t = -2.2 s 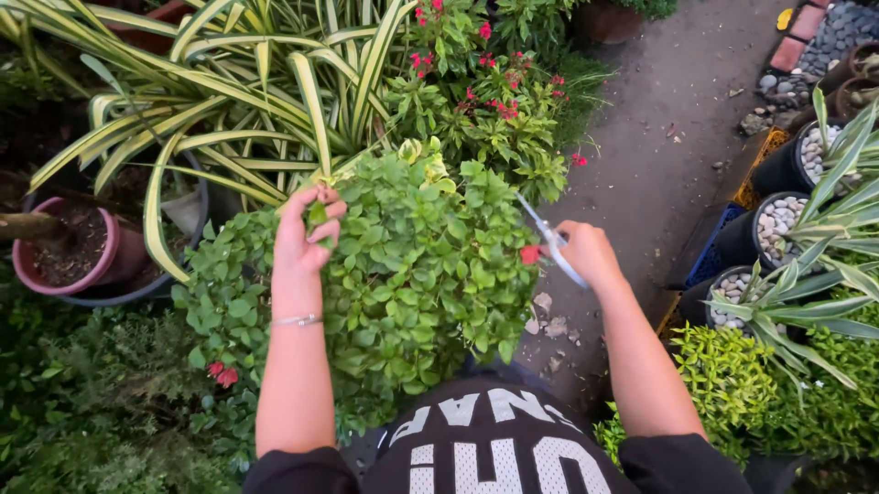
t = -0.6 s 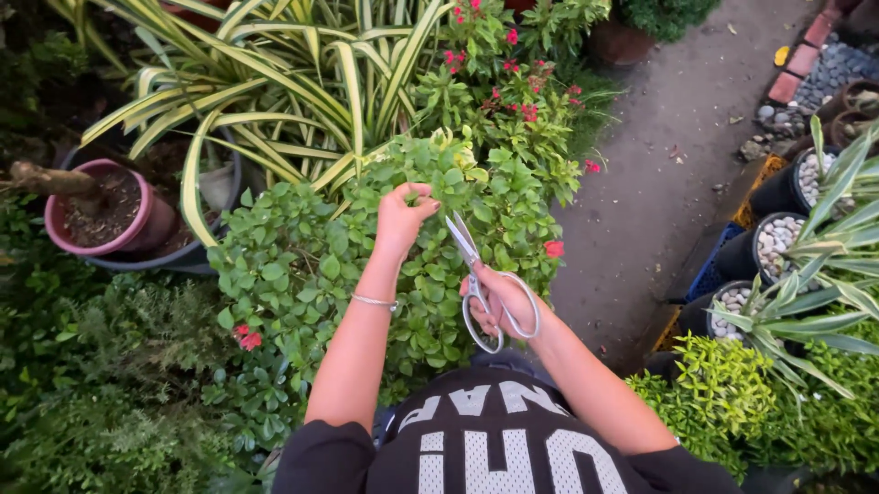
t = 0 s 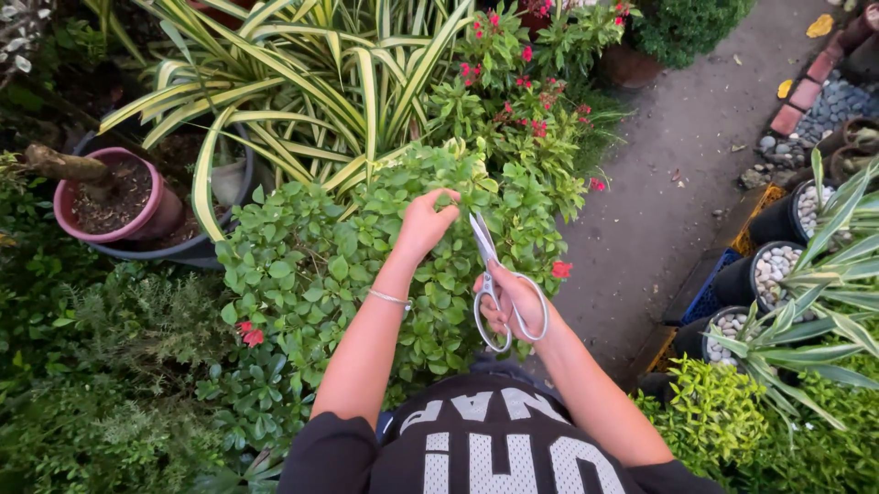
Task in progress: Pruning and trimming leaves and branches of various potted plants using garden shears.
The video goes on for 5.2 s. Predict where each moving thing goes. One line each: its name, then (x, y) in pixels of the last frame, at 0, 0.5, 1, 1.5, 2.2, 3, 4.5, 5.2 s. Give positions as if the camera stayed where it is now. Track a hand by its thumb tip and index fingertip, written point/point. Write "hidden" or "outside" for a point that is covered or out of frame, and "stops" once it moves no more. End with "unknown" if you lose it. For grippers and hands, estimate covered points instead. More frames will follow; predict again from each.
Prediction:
silver garden shears: (496, 270) (513, 265) (514, 259) (503, 258) (495, 256) (381, 247) (367, 222) (353, 223)
left hand: (454, 211)/(457, 200) (475, 208)/(474, 191) (465, 216)/(459, 192) (467, 196)/(464, 195) (447, 202)/(437, 193) (283, 271)/(276, 276) (327, 236)/(319, 227) (324, 235)/(313, 224)
right hand: (497, 263)/(479, 289) (517, 257)/(498, 282) (518, 251)/(498, 277) (504, 255)/(492, 281) (494, 247)/(482, 273) (399, 254)/(399, 239) (392, 221)/(375, 206) (378, 219)/(365, 208)

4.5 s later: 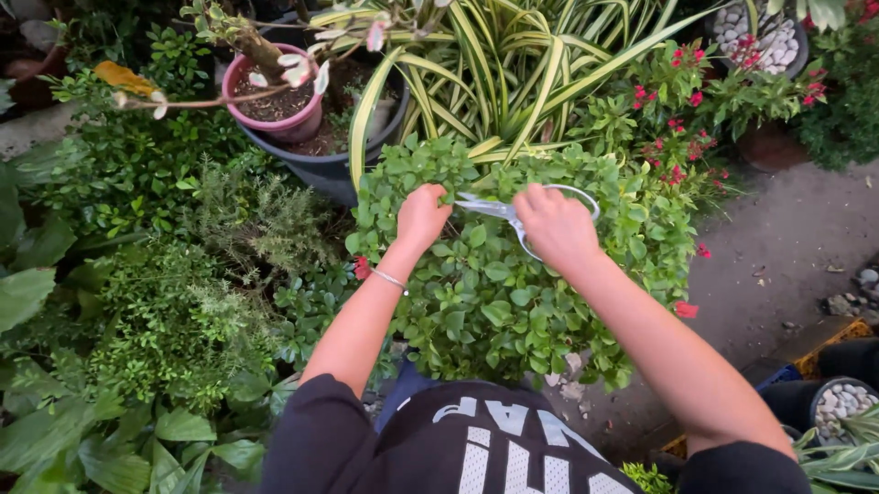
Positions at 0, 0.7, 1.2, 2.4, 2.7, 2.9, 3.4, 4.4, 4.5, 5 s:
silver garden shears: (511, 213) (495, 208) (492, 210) (505, 232) (540, 241) (565, 245) (547, 236) (511, 186) stops
left hand: (448, 208)/(443, 197) (447, 206)/(440, 191) (447, 208)/(441, 195) (399, 263)/(393, 259) (397, 281)/(382, 258) (450, 271)/(455, 249) (498, 273)/(488, 229) (509, 253)/(510, 260) stops
right hand: (535, 221)/(528, 201) (521, 213)/(514, 198) (517, 215)/(511, 199) (527, 240)/(521, 229) (551, 253)/(547, 236) (557, 263)/(561, 238) (538, 252)/(547, 223) (488, 222)/(490, 221) stops

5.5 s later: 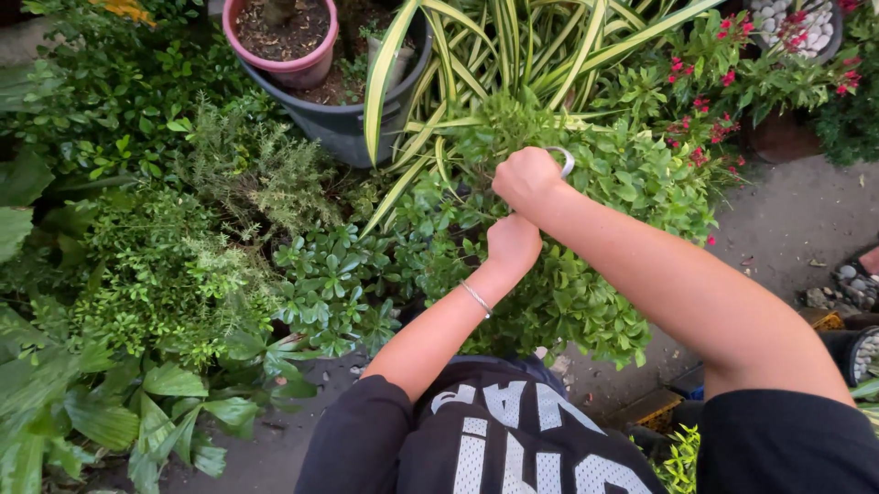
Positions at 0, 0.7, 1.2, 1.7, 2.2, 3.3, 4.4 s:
silver garden shears: (549, 161) (504, 177) (491, 150) (477, 188) (481, 170) (569, 116) (655, 275)
left hand: (528, 229)/(527, 232) (526, 235)/(519, 203) (552, 219)/(544, 215) (542, 232)/(541, 233) (560, 222)/(531, 189) (465, 232)/(462, 225) (383, 203)/(390, 214)
right hand: (526, 193)/(527, 193) (523, 180)/(525, 172) (483, 181)/(477, 165) (478, 186)/(480, 184) (466, 203)/(466, 200) (576, 133)/(588, 113) (629, 286)/(642, 271)

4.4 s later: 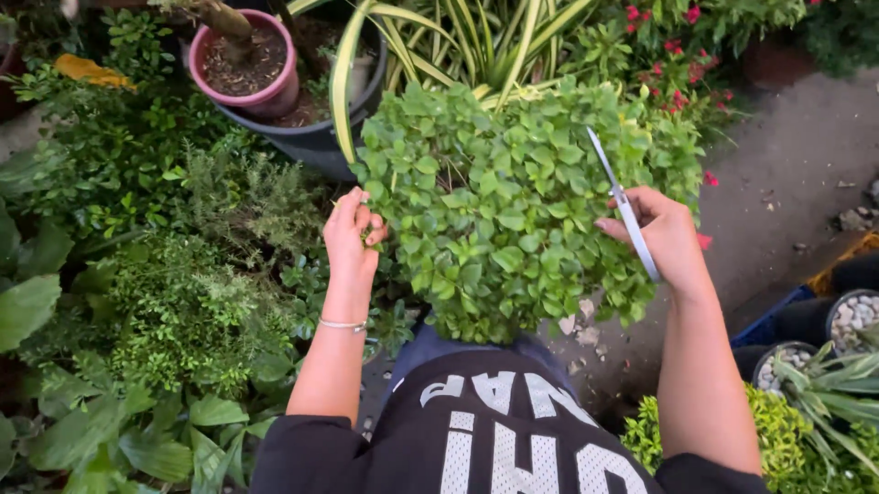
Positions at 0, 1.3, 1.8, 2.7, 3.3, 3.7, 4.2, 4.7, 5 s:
silver garden shears: (624, 209) (501, 292) (551, 337) (556, 385) (576, 375) (588, 366) (600, 359) (569, 350) (568, 354)
bunch of green leaf clippings: (367, 231) hidden (486, 240) (466, 355) (498, 341) (491, 335) (518, 337) (495, 337) (498, 337)
left hand: (354, 192)/(363, 200) (462, 247)/(459, 230) (500, 241)/(503, 233) (482, 344)/(480, 341) (509, 325)/(511, 324) (488, 309)/(488, 317) (531, 319)/(528, 313) (505, 318)/(507, 315) (507, 318)/(507, 314)
right hand: (600, 224)/(611, 207) (505, 305)/(514, 290) (544, 341)/(561, 337) (552, 391)/(566, 385) (574, 388)/(580, 367) (583, 380)/(584, 360) (585, 369)/(588, 364) (557, 358)/(561, 355) (559, 366)/(560, 361)

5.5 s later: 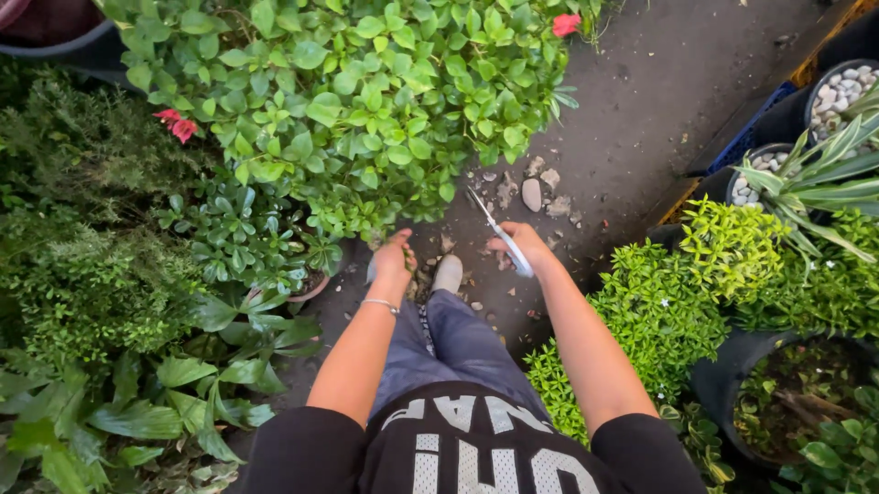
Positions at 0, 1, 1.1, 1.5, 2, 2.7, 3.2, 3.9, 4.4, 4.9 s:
silver garden shears: (500, 233) (508, 188) (507, 187) (509, 211) (468, 214) (462, 212) (504, 217) (486, 214) (469, 236) (464, 248)
bunch of green leaf clippings: (408, 258) (463, 208) (463, 210) (434, 263) (421, 243) (421, 245) (423, 246) (438, 236) hidden hidden
left hand: (401, 234)/(406, 230) (461, 183)/(456, 187) (462, 185)/(457, 190) (431, 241)/(434, 242) (408, 212)/(421, 221) (414, 220)/(416, 221) (415, 223)/(423, 229) (435, 215)/(434, 217) (408, 217)/(403, 213) (418, 215)/(415, 206)
right hand: (488, 242)/(491, 241) (505, 183)/(504, 168) (503, 180)/(501, 162) (502, 232)/(502, 220) (464, 235)/(471, 224) (466, 232)/(462, 212) (509, 239)/(508, 225) (488, 237)/(489, 223) (452, 248)/(464, 245) (450, 261)/(459, 261)

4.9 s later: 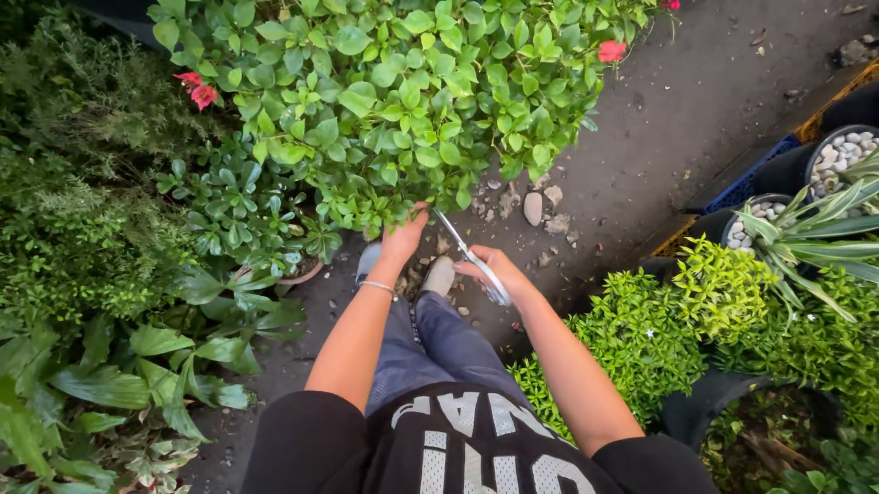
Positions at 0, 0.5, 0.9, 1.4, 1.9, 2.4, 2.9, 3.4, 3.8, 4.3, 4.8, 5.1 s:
silver garden shears: (471, 257) (470, 251) (471, 250) (472, 247) (470, 247) (470, 246) (465, 248) (462, 249) (456, 248) (455, 255) (436, 223) (381, 208)
bunch of green leaf clippings: hidden hidden hidden hidden hidden hidden hidden hidden hidden (396, 260) (334, 247) (283, 216)
left hand: (426, 215)/(424, 206) (425, 219)/(425, 207) (425, 217)/(423, 206) (426, 217)/(425, 216) (423, 218)/(424, 214) (415, 215)/(416, 207) (422, 215)/(412, 197) (419, 206)/(420, 198) (424, 207)/(421, 206) (397, 229)/(397, 230) (329, 214)/(335, 232) (277, 177)/(275, 197)
right hand: (455, 267)/(464, 269) (453, 260)/(461, 262) (452, 257)/(461, 259) (452, 254)/(461, 256) (454, 256)/(464, 257) (452, 256)/(464, 259) (450, 252)/(456, 256) (445, 254)/(456, 257) (438, 251)/(448, 254) (448, 268)/(446, 270) (434, 241)/(422, 236) (377, 221)/(363, 216)

